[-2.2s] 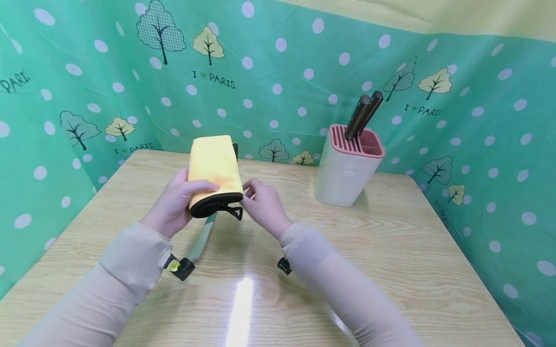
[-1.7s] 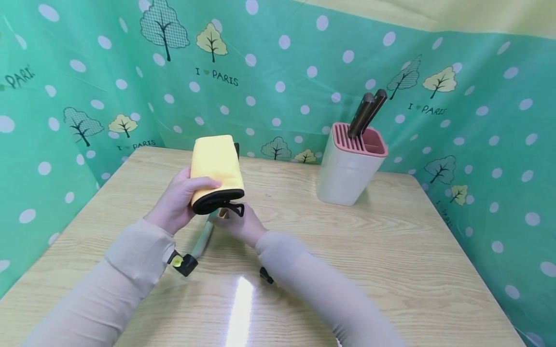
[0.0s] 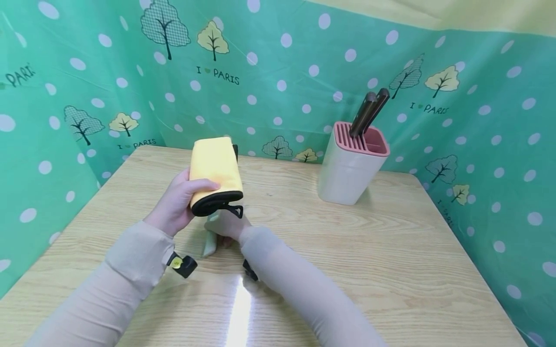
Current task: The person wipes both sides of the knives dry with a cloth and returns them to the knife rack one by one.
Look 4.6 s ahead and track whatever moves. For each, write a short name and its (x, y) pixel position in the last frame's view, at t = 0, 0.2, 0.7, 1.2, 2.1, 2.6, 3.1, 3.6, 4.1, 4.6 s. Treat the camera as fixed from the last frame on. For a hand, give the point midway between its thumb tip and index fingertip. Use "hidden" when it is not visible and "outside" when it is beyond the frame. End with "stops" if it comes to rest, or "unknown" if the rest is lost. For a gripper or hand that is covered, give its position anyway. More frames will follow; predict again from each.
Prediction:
yellow cloth with black trim: (215, 174) (215, 175) (216, 175) (214, 172) (214, 174) (216, 175) (220, 177) (230, 181) (243, 186) (247, 188)
small knife with pale green handle: (213, 221) (216, 221) (230, 217) (246, 192) (260, 188) (261, 188) (261, 191) (261, 195) (264, 200) (267, 201)
left hand: (211, 177) (210, 178) (210, 176) (209, 167) (207, 164) (209, 165) (213, 166) (224, 176) (239, 177) (243, 176)
right hand: (203, 222) (206, 220) (224, 217) (240, 204) (255, 198) (256, 198) (256, 201) stops

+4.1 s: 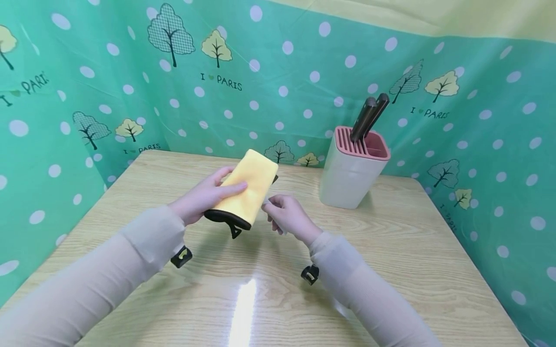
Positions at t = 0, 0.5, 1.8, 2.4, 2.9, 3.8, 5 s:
yellow cloth with black trim: (245, 189) (249, 191) (250, 190) (244, 188) (237, 186) (230, 182) (260, 200)
small knife with pale green handle: (266, 202) (269, 203) (269, 205) (268, 206) (269, 210) (270, 211) (281, 209)
left hand: (241, 179) (245, 179) (246, 179) (240, 177) (231, 175) (224, 176) (255, 191)
right hand: (258, 209) (260, 206) (263, 211) (264, 215) (264, 218) (267, 220) (271, 213)

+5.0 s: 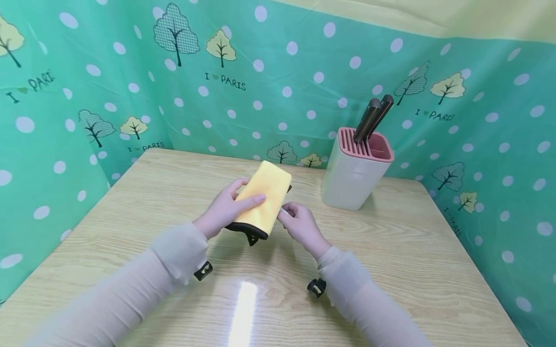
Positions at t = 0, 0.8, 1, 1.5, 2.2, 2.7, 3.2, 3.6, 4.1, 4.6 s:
yellow cloth with black trim: (261, 200) (261, 199) (261, 197) (258, 195) (248, 188) (242, 185) (235, 183) (238, 187) (252, 194) (261, 198)
small knife with pale green handle: (283, 209) (281, 209) (281, 210) (283, 210) (283, 212) (284, 213) (289, 209) (292, 204) (283, 195) (282, 196)
left hand: (257, 191) (255, 189) (256, 186) (253, 183) (242, 178) (235, 176) (228, 178) (232, 185) (245, 193) (255, 196)
right hand: (272, 213) (273, 215) (274, 216) (276, 217) (279, 219) (281, 221) (286, 219) (289, 212) (283, 204) (282, 204)

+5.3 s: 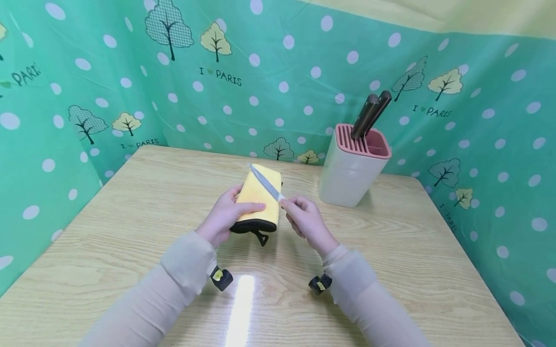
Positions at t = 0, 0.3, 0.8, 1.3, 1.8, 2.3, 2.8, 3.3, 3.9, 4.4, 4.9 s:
yellow cloth with black trim: (258, 198) (256, 197) (253, 195) (250, 193) (246, 190) (241, 188) (237, 187) (241, 193) (250, 201) (259, 205) (263, 206)
small knife with pale green handle: (280, 198) (280, 199) (282, 203) (284, 206) (286, 208) (288, 210) (288, 209) (286, 206) (284, 202) stops
left hand: (253, 195) (250, 195) (246, 193) (243, 191) (239, 189) (236, 187) (231, 186) (235, 192) (246, 201) (255, 206) (257, 207)
right hand: (278, 206) (278, 208) (281, 212) (283, 214) (284, 217) (286, 217) (287, 218) (284, 214) (281, 211) stops

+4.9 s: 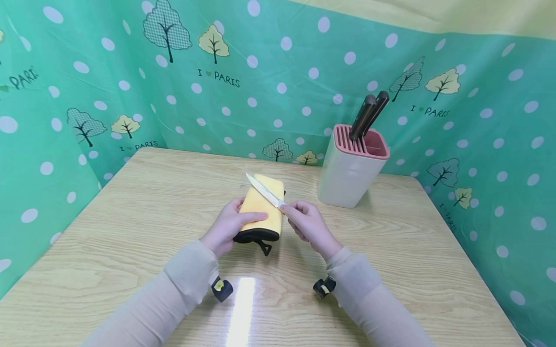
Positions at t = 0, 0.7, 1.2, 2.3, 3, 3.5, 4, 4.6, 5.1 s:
yellow cloth with black trim: (261, 207) (262, 207) (257, 204) (245, 198) (247, 201) stops
small knife with pale green handle: (280, 204) (281, 206) (282, 207) (294, 206) (315, 194) (341, 174) (370, 155) (399, 140) (404, 136)
left hand: (256, 208) (255, 206) (252, 204) (240, 198) (241, 201) stops
right hand: (279, 212) (280, 214) (281, 216) (294, 213) (319, 201) (345, 178) (376, 155) (406, 137) (415, 136)

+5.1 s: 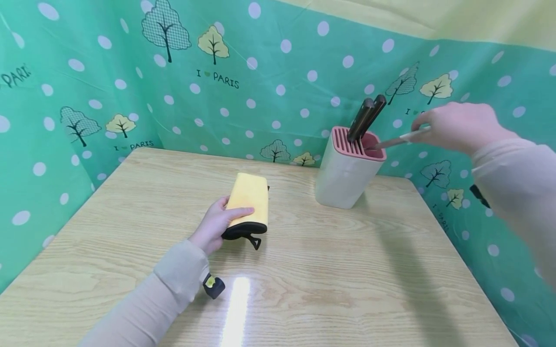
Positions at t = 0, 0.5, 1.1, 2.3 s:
yellow cloth with black trim: (247, 204) (246, 205) (246, 211) (239, 222)
small knife with pale green handle: (401, 139) (390, 142) (381, 150) (372, 154)
left hand: (241, 204) (240, 205) (241, 209) (227, 218)
right hand: (412, 138) (396, 142) (384, 150) (372, 158)

